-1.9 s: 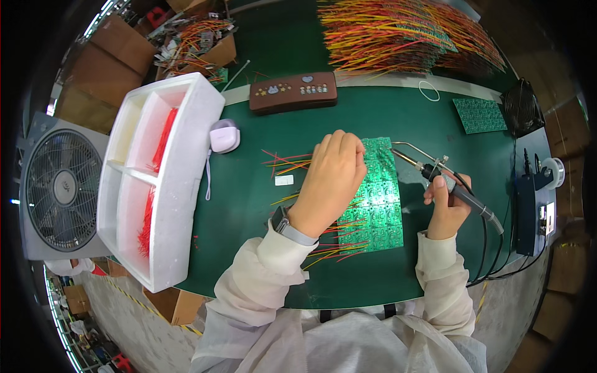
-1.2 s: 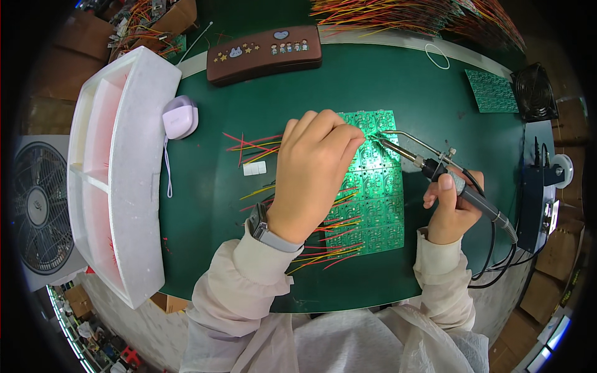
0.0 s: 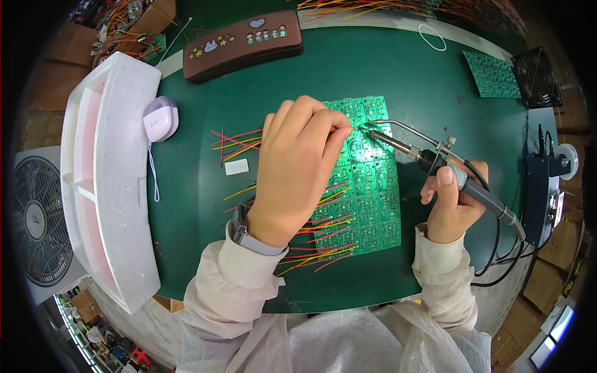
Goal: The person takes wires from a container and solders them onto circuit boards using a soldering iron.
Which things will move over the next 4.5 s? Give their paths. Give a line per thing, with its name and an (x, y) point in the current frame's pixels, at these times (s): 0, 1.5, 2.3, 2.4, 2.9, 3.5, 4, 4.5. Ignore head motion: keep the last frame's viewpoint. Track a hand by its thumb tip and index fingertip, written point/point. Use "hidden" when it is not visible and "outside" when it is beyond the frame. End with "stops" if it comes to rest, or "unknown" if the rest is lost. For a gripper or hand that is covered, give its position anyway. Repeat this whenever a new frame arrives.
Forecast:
soldering iron with solder feeder: (446, 170) (441, 181) (434, 188) (435, 189) (479, 164) (477, 173) (458, 191) (460, 198)
left hand: (341, 132)/(339, 127) (338, 134)/(338, 128) (337, 135)/(340, 131) (337, 135)/(340, 131) (327, 134)/(326, 119) (113, 226)/(109, 215) (78, 224)/(80, 217) (322, 179)/(326, 171)
right hand: (443, 166)/(451, 167) (423, 190)/(446, 170) (418, 198)/(441, 176) (418, 198)/(441, 177) (465, 168)/(481, 154) (474, 179)/(476, 158) (447, 194)/(460, 175) (454, 202)/(463, 188)

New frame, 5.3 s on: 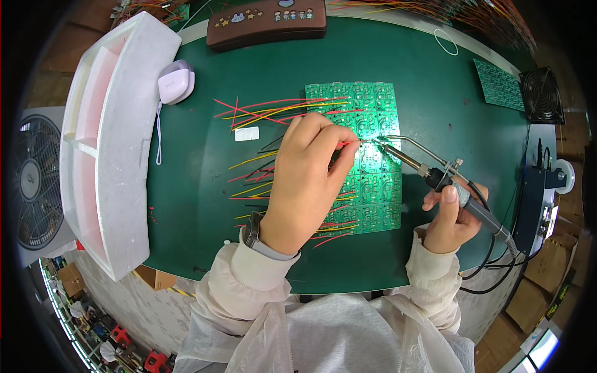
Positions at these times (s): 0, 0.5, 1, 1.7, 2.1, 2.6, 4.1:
soldering iron with solder feeder: (451, 188) (449, 186) (445, 197) (434, 208) (434, 206) (445, 213) (440, 233)
left hand: (348, 146)/(347, 141) (348, 146)/(347, 139) (348, 147)/(349, 140) (351, 148)/(353, 139) (348, 148)/(352, 141) (346, 148)/(350, 138) (346, 176)/(355, 173)
right hand: (453, 184)/(455, 182) (449, 182)/(453, 179) (431, 198)/(450, 190) (415, 210)/(443, 195) (415, 209)/(446, 195) (425, 219)/(459, 207) (422, 239)/(452, 226)

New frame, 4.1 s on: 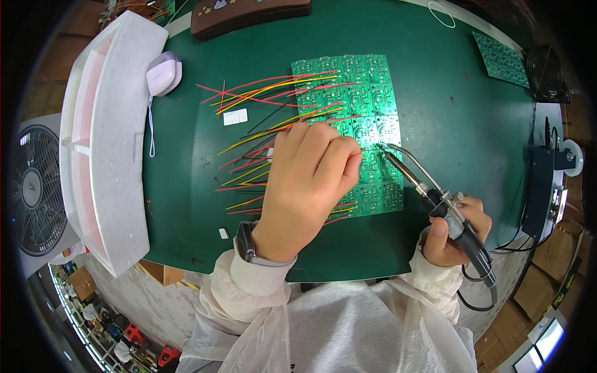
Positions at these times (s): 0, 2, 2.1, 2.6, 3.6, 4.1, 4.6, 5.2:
soldering iron with solder feeder: (446, 214) (437, 218) (436, 218) (433, 220) stops
right hand: (427, 221)/(459, 208) (416, 223)/(450, 211) stops

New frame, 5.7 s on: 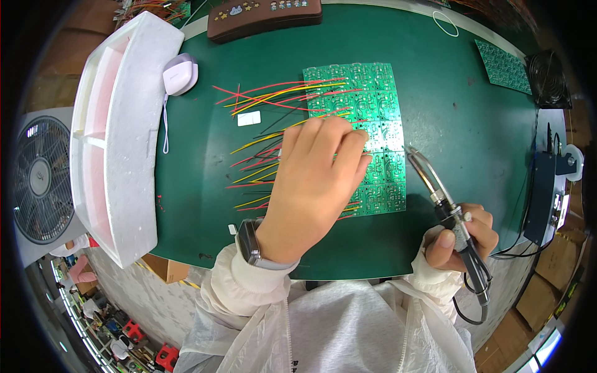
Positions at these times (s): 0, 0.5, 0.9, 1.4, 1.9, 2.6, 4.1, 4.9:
soldering iron with solder feeder: (453, 222) (477, 194) (464, 191) (469, 180) (466, 194) (464, 190) (448, 212) (444, 213)
short red wire: hidden hidden hidden hidden hidden (165, 198) (365, 165) (365, 164)
left hand: (353, 164)/(361, 150) (351, 210)/(361, 187) (96, 194)/(91, 182) (117, 178)/(115, 177) (110, 178)/(110, 174) (153, 204)/(148, 203) (350, 168)/(353, 163) (351, 169)/(354, 164)
right hand: (437, 231)/(470, 220) (472, 206)/(486, 196) (462, 202)/(474, 193) (456, 190)/(477, 181) (460, 202)/(475, 188) (457, 199)/(473, 186) (443, 214)/(455, 210) (433, 221)/(452, 211)

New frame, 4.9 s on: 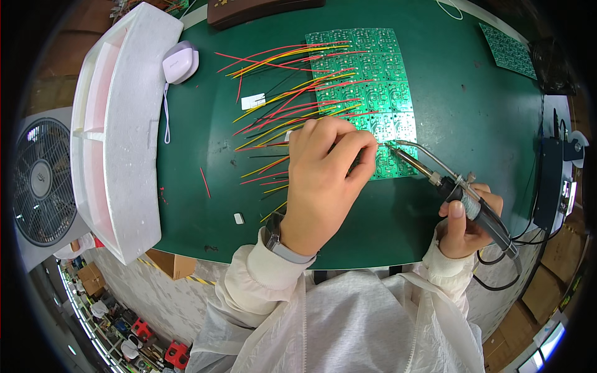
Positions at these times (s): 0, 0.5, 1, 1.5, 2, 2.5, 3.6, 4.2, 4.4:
soldering iron with solder feeder: (461, 196) (458, 205) (457, 204) (458, 204) (459, 205) (468, 209) hidden (461, 202) (461, 201)
right hand: (450, 203)/(468, 193) (443, 211)/(468, 196) (441, 210)/(469, 198) (443, 209)/(469, 193) (443, 208)/(470, 194) (452, 214)/(480, 199) unknown

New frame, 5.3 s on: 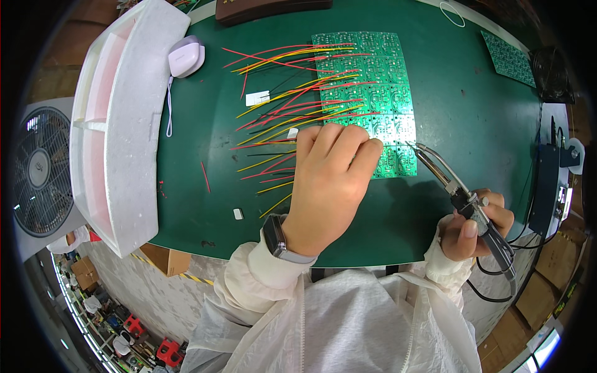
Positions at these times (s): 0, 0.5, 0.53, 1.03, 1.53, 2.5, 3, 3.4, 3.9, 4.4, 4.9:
soldering iron with solder feeder: (469, 209) (473, 191) (473, 188) (476, 180) (468, 204) (461, 210) (461, 211) (459, 214) (452, 223) (450, 226) (449, 227)
green circuit board panel: (367, 103) (363, 88) stops
short red wire: (206, 178) (206, 178) (206, 178) (204, 173) (381, 162) (377, 162) (377, 162) (381, 161) (385, 160) (386, 160) (377, 163)
left hand: (370, 155)/(375, 148) (358, 169)/(351, 132) (355, 167)/(347, 130) (205, 174)/(201, 172) (373, 168)/(375, 160) (370, 163)/(373, 158) (370, 164)/(374, 158) unknown
right hand: (470, 223)/(487, 205) (474, 204)/(487, 187) (475, 203)/(488, 186) (473, 193)/(486, 178) (459, 207)/(474, 201) (457, 212)/(465, 209) (453, 215)/(461, 211) (448, 220)/(465, 211) (432, 233)/(464, 219) (433, 238)/(461, 220) (433, 239)/(461, 220)

